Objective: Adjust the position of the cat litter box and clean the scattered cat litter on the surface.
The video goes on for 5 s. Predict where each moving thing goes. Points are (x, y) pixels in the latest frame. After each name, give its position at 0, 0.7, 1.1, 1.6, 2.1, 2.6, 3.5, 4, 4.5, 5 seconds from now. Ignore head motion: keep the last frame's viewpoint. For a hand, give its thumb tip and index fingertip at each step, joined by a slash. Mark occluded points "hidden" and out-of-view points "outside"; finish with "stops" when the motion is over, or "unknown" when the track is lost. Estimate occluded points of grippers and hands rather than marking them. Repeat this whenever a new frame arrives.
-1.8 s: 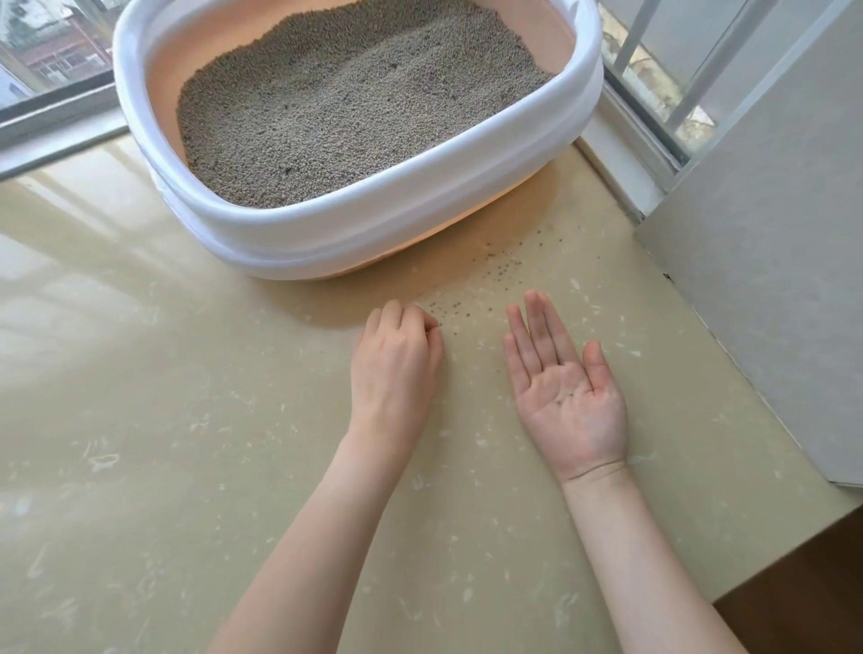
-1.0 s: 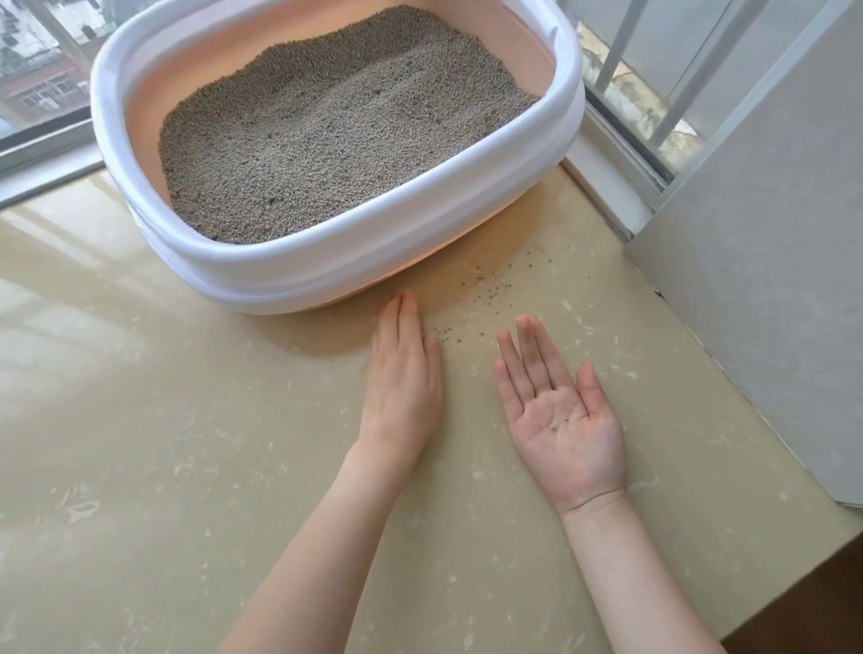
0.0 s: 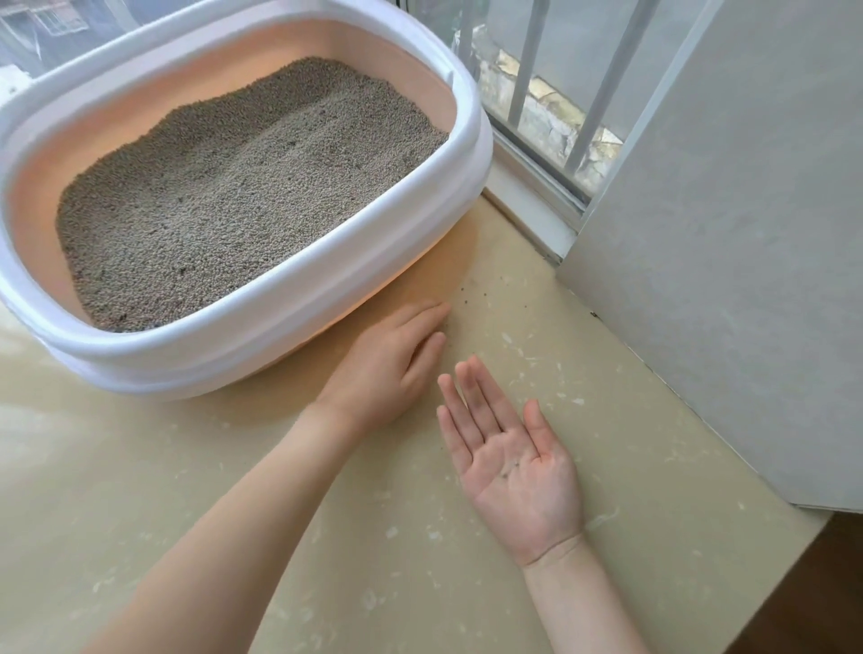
handful of gray cat litter granules: (510, 471) (509, 471) (508, 472) (508, 471) (508, 468) (508, 466) (541, 385) stops
left hand: (438, 332)/(447, 304) (477, 279)/(472, 285) (452, 286)/(445, 296) (460, 294)/(450, 297) (494, 391)/(491, 398) (498, 447)/(492, 450) (470, 337)/(432, 300) (443, 295)/(439, 301) (460, 349)/(456, 350) (443, 309)/(431, 316)
right hand: (507, 403)/(450, 382) (510, 400)/(451, 380) (508, 399)/(450, 381) (509, 398)/(451, 379) (509, 405)/(452, 384) (506, 403)/(453, 383) (536, 332)/(483, 318) (529, 330)/(478, 314) stops

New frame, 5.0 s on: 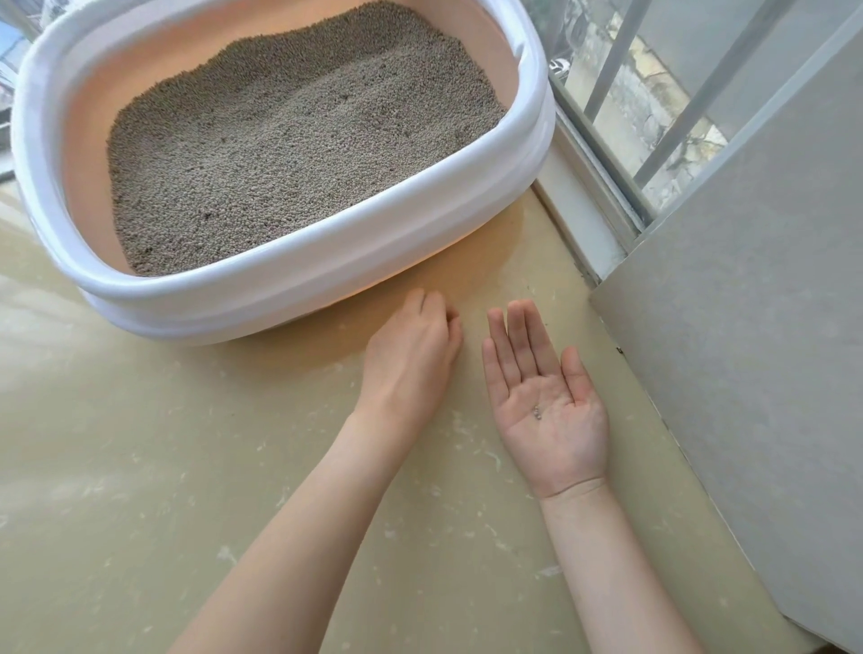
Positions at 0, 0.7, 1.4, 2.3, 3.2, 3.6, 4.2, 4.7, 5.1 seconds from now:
handful of gray cat litter granules: (537, 413) (537, 412) (537, 412) (521, 406) (537, 450) (544, 481) (540, 537) (528, 571) (533, 560)
left hand: (454, 309)/(442, 313) (543, 386)/(528, 396) (448, 339)/(429, 310) (480, 363)/(492, 371) (425, 359)/(407, 297) (442, 384)/(454, 338) (435, 379)/(466, 353) (508, 381)/(528, 338) (503, 418)/(525, 367)
right hand: (543, 352)/(490, 321) (544, 357)/(490, 325) (538, 351)/(486, 323) (522, 343)/(472, 316) (545, 390)/(506, 355) (551, 419)/(514, 381) (564, 474)/(534, 427) (560, 510)/(533, 459) (566, 501)/(539, 453)

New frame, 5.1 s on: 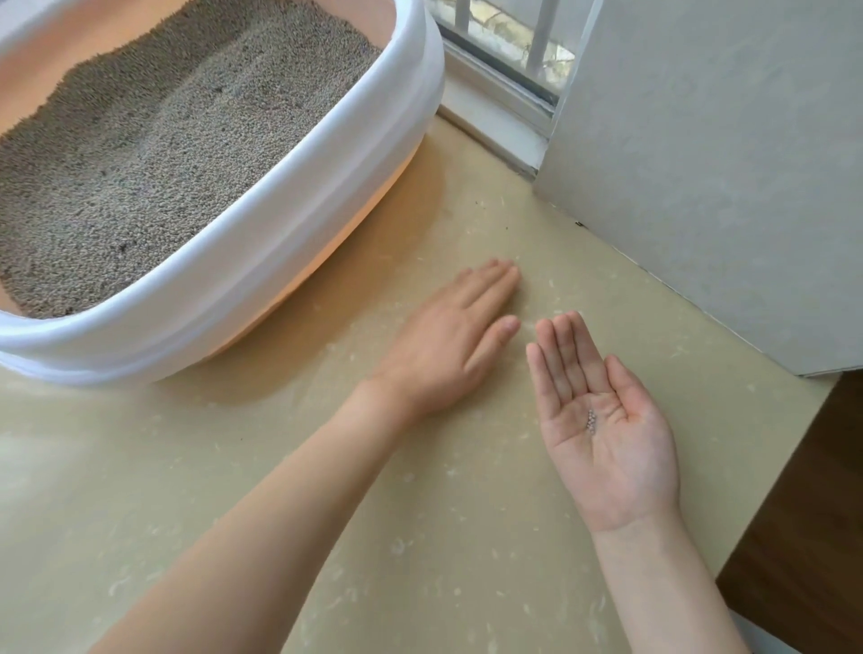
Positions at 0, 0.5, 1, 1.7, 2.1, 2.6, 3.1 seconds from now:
handful of gray cat litter granules: (591, 422) (612, 421) (666, 457) (737, 482) (765, 482) (820, 527) (810, 606)
left hand: (509, 315)/(506, 268) (499, 296)/(490, 242) (480, 317)/(475, 282) (601, 360)/(606, 345) (508, 317)/(506, 289) (496, 329)/(495, 295) (551, 362)/(576, 338)
right hand: (595, 361)/(555, 327) (620, 364)/(586, 323) (678, 390)/(643, 347) (744, 414)/(703, 374) (771, 415)/(731, 374) (844, 468)/(816, 415) (858, 563)/(850, 506)

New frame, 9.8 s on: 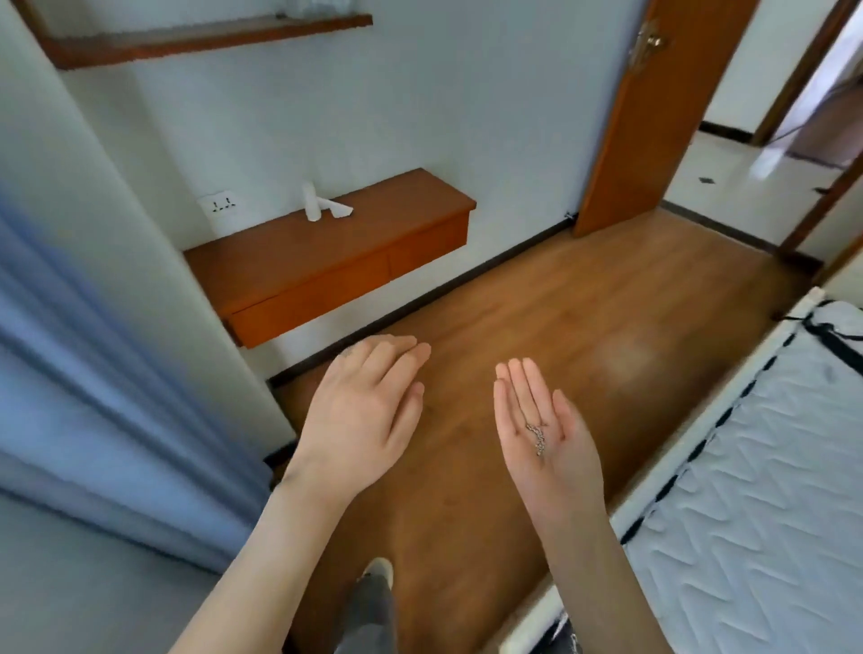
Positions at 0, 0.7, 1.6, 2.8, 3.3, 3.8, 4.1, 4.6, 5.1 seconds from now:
handful of gray cat litter granules: (537, 438) (575, 284) (734, 153) outside outside outside outside outside outside
left hand: (417, 382)/(424, 352) (512, 258)/(526, 245) (677, 139)/(680, 136) outside outside outside outside outside outside
right hand: (552, 445)/(523, 425) (594, 263)/(588, 240) (746, 139)/(740, 126) outside outside outside outside outside outside

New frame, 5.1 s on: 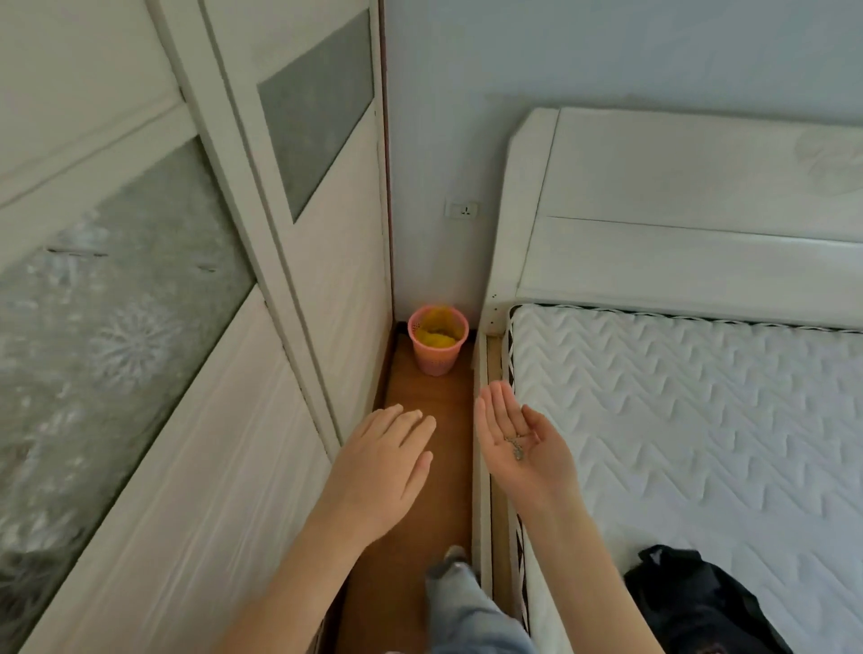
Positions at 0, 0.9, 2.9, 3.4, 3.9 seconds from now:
handful of gray cat litter granules: (518, 450) (491, 212) hidden hidden hidden
left hand: (426, 453)/(428, 424) (445, 207)/(443, 206) (449, 319)/(448, 318) unknown
right hand: (515, 410)/(491, 387) (488, 200)/(476, 187) unknown

